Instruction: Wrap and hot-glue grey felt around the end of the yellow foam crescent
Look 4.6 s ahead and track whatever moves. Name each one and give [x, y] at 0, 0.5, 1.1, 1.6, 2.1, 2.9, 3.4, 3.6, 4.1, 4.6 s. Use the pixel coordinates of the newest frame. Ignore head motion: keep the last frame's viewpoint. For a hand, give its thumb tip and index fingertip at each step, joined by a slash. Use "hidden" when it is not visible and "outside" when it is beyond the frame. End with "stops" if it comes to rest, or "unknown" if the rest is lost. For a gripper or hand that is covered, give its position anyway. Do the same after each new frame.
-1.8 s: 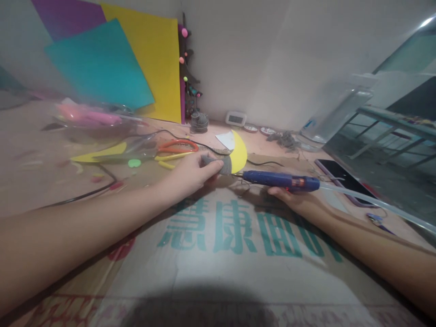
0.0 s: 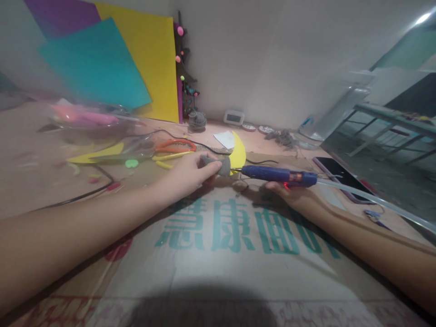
yellow foam crescent with grey wrapped end: [238, 157] [238, 157] [239, 158] [239, 158] [239, 159] [240, 161] [240, 166] [241, 165] [242, 163] [241, 159]

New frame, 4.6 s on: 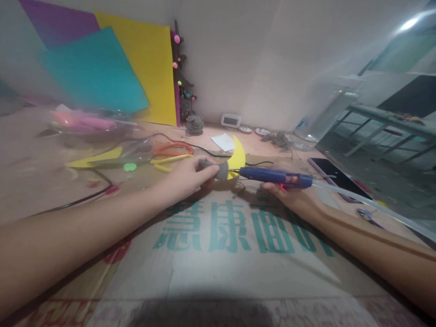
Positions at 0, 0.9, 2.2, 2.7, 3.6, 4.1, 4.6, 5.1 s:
yellow foam crescent with grey wrapped end: [236, 161] [238, 171] [234, 150] [226, 145] [239, 162] [232, 149] [231, 149] [240, 173]
blue hot glue gun: [277, 177] [279, 169] [249, 131] [246, 134] stops
grey yarn strand: [237, 187] [237, 187] [237, 187] [236, 171] [242, 178] [234, 180] [228, 182] [237, 180]
left hand: [220, 168]/[215, 174] [222, 175]/[218, 177] [224, 168]/[219, 171] [222, 166]/[218, 165] [225, 174]/[219, 174] [224, 165]/[218, 168] [223, 166]/[216, 168] [226, 180]/[222, 181]
right hand: [259, 180]/[257, 178] [264, 173]/[267, 177] [242, 140]/[246, 145] [241, 167]/[235, 161] [247, 179]/[245, 178] [230, 192]/[245, 191] [231, 188]/[233, 196] [248, 177]/[245, 180]

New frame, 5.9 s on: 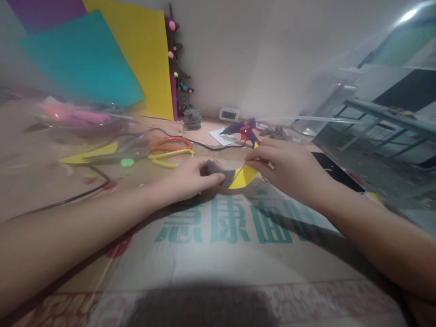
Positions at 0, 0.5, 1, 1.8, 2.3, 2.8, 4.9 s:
yellow foam crescent with grey wrapped end: [242, 176] [244, 189] [248, 204] [241, 153] [242, 157] [240, 157] [225, 187]
grey yarn strand: [241, 169] [244, 170] [247, 175] [255, 159] hidden hidden [231, 166]
left hand: [226, 178]/[222, 180] [226, 185]/[227, 186] [229, 194]/[230, 194] [227, 170]/[222, 173] [224, 173]/[225, 169] [228, 174]/[224, 175] [217, 158]/[220, 154]
right hand: [254, 158]/[249, 164] [251, 158]/[249, 162] [249, 158]/[251, 161] [256, 147]/[247, 154] [240, 162]/[242, 169] [235, 166]/[236, 171] [233, 173]/[228, 161]

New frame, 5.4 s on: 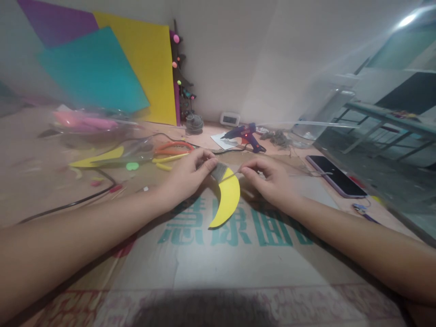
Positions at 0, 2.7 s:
grey yarn strand: [234, 174] [244, 177]

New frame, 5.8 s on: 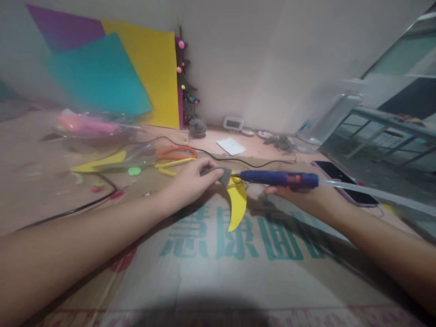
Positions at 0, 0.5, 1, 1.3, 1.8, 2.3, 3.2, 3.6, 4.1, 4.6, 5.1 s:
yellow foam crescent with grey wrapped end: [236, 195] [237, 196] [238, 195] [239, 194] [238, 194] [239, 193] [236, 195] [237, 196] [240, 209] [241, 213] [240, 207]
blue hot glue gun: hidden [284, 175] [288, 170] [296, 131] [252, 134] [250, 138] stops
grey yarn strand: [248, 186] [248, 186] [248, 186] [248, 186] [248, 186] [248, 186] [232, 208] [250, 180] [240, 195] [240, 201] [241, 200]
left hand: [223, 171]/[216, 177] [225, 171]/[218, 178] [224, 170]/[218, 177] [224, 170]/[216, 178] [226, 170]/[218, 177] [225, 170]/[218, 177] [225, 172]/[218, 178] [226, 174]/[219, 179] [230, 180]/[224, 186] [233, 185]/[226, 189] [230, 180]/[222, 185]

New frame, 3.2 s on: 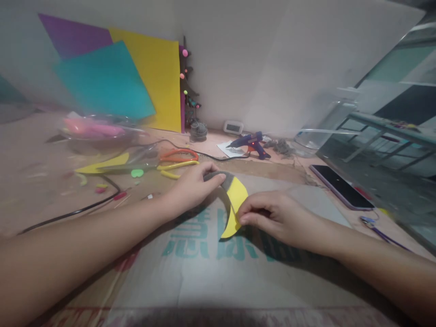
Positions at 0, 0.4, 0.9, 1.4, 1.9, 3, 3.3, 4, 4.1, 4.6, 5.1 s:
yellow foam crescent with grey wrapped end: [236, 197] [238, 198] [241, 210] [242, 214] [240, 209] [244, 213] [250, 192] [248, 202] [248, 202] [250, 201] [248, 208]
grey yarn strand: [234, 209] [251, 182] [241, 197] [240, 203] [242, 201] [245, 192] [255, 174] hidden hidden hidden [246, 183]
left hand: [226, 174]/[219, 180] [227, 176]/[220, 182] [231, 183]/[225, 187] [234, 187]/[227, 191] [231, 182]/[223, 187] [236, 189]/[228, 193] [231, 177]/[223, 180] [237, 191]/[230, 198] [238, 191]/[231, 200] [235, 181]/[228, 196] [236, 186]/[230, 197]
right hand: [237, 220]/[237, 225] [253, 183]/[249, 175] [237, 185]/[234, 184] [235, 191]/[235, 198] [245, 200]/[243, 201] [242, 183]/[242, 183] [261, 157]/[257, 170] [239, 191]/[246, 206] [239, 190]/[245, 205] [240, 188]/[253, 204] [245, 183]/[238, 168]

